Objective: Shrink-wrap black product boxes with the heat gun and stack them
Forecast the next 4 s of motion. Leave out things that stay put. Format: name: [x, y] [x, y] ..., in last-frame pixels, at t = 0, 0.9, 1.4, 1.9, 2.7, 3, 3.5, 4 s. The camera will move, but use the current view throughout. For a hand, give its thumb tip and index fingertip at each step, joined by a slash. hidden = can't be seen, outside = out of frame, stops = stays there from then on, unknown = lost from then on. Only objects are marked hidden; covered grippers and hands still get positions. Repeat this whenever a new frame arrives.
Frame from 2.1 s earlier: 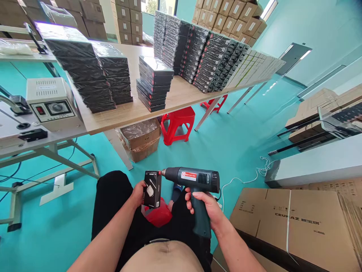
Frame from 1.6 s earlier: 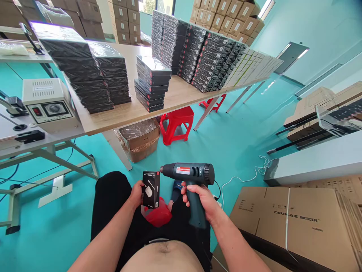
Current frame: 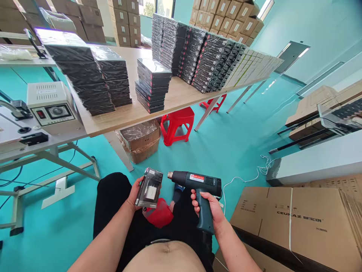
dark blue heat gun: [201, 185] [176, 191] [187, 169] [188, 173] [198, 179] [185, 183] [192, 183] [192, 184]
black product box: [149, 188] [149, 185] [150, 185] [148, 184] [148, 182] [142, 179] [147, 179] hidden
left hand: [146, 177]/[158, 179] [147, 178]/[154, 181] [144, 177]/[151, 179] [144, 177]/[151, 178] [142, 174]/[147, 175] [141, 174]/[145, 178] [138, 174]/[143, 178] unknown
right hand: [200, 192]/[194, 190] [181, 206]/[175, 204] [184, 183]/[179, 181] [188, 187]/[183, 186] [196, 191]/[189, 190] [185, 197]/[179, 195] [188, 193]/[183, 192] [191, 195]/[185, 193]

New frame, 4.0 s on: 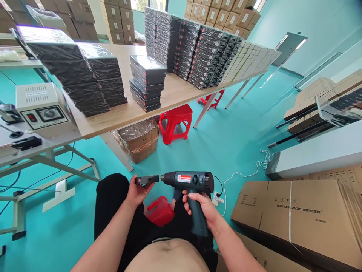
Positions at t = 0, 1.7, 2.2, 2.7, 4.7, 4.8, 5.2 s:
dark blue heat gun: [192, 183] [195, 187] [194, 181] [198, 201] [191, 194] [189, 206] [201, 194]
right hand: [190, 194]/[185, 192] [196, 203]/[189, 200] [194, 194]/[187, 192] [200, 220]/[193, 217] [196, 213]/[187, 208] [196, 226]/[187, 221] [202, 210]/[195, 206]

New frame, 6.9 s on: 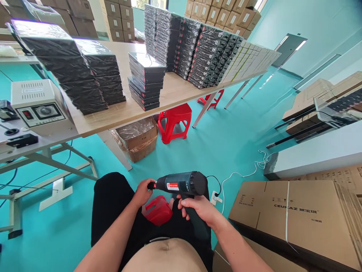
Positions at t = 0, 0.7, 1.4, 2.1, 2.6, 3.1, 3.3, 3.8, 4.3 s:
dark blue heat gun: [185, 187] [199, 181] [195, 183] [194, 181] [183, 194] [190, 203] [190, 187] [179, 179] [176, 185]
black product box: [152, 185] [156, 182] [157, 182] [153, 186] [145, 187] [142, 184] [141, 187] [145, 187] [138, 180]
left hand: [151, 191]/[157, 184] [148, 187]/[152, 180] [149, 187]/[153, 179] [147, 189]/[150, 182] [140, 183]/[143, 182] [138, 178]/[144, 175] [138, 174]/[153, 174] [141, 177]/[149, 176] [137, 175]/[140, 179]
right hand: [184, 203]/[179, 200] [194, 192]/[190, 192] [192, 196]/[188, 195] [194, 194]/[189, 192] [185, 213]/[179, 210] [196, 222]/[187, 218] [191, 200]/[185, 198] [182, 194]/[178, 192] [179, 202]/[173, 198]

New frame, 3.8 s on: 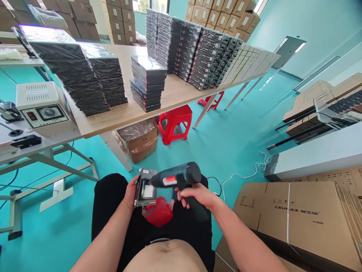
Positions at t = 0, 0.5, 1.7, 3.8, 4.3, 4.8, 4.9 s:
dark blue heat gun: [179, 180] [177, 186] [195, 182] hidden hidden [195, 178] [200, 182]
black product box: [146, 188] [139, 182] [141, 188] [147, 58] stops
black product box: [50, 36] [50, 36] [50, 36] [26, 12] [10, 31] [147, 178] [150, 187]
left hand: [142, 178]/[150, 177] [138, 176]/[141, 180] [140, 175]/[154, 176] [45, 45]/[35, 2] [22, 67]/[7, 41] [147, 179]/[149, 176] [154, 186]/[153, 180]
right hand: [183, 195]/[178, 193] [179, 203]/[173, 199] [195, 193]/[188, 192] unknown

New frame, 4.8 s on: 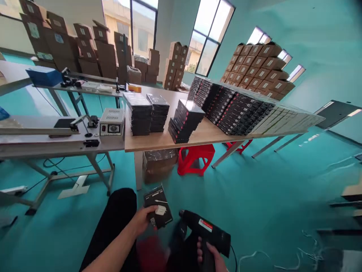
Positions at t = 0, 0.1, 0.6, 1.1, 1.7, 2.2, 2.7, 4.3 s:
dark blue heat gun: [208, 231] [213, 241] [219, 257] [214, 252] [212, 248] [216, 252] [222, 270] [193, 229]
black product box: [158, 207] [157, 220] [169, 225] [167, 229] [166, 229] [167, 226] [152, 216] [153, 224]
left hand: [158, 208]/[160, 206] [161, 219]/[161, 212] [168, 230]/[167, 224] [167, 235]/[166, 229] [165, 237]/[165, 229] [165, 236]/[166, 226] [151, 206]/[156, 206] [154, 208]/[157, 213]
right hand: [207, 244]/[202, 243] [211, 253]/[206, 249] outside outside/[205, 268] [211, 269]/[204, 264] [216, 271]/[208, 266] outside [192, 249]/[185, 245]

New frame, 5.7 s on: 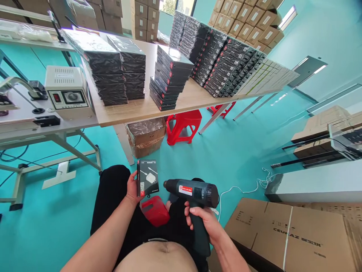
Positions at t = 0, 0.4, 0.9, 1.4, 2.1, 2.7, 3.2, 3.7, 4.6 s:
dark blue heat gun: [194, 193] [204, 190] [200, 185] [184, 184] [190, 174] [190, 183] [181, 193] [176, 196] [188, 170]
black product box: [148, 178] [152, 184] stops
left hand: [139, 172]/[148, 171] [146, 174]/[157, 176] [151, 177]/[159, 183] [151, 177]/[159, 182] [148, 176]/[156, 180] stops
right hand: [193, 212]/[187, 207] [203, 200]/[196, 196] [200, 195]/[193, 191] [185, 202]/[179, 198] [187, 186]/[182, 183] [191, 201]/[185, 197] [184, 213]/[178, 209] [179, 217]/[175, 216] [187, 183]/[182, 180]

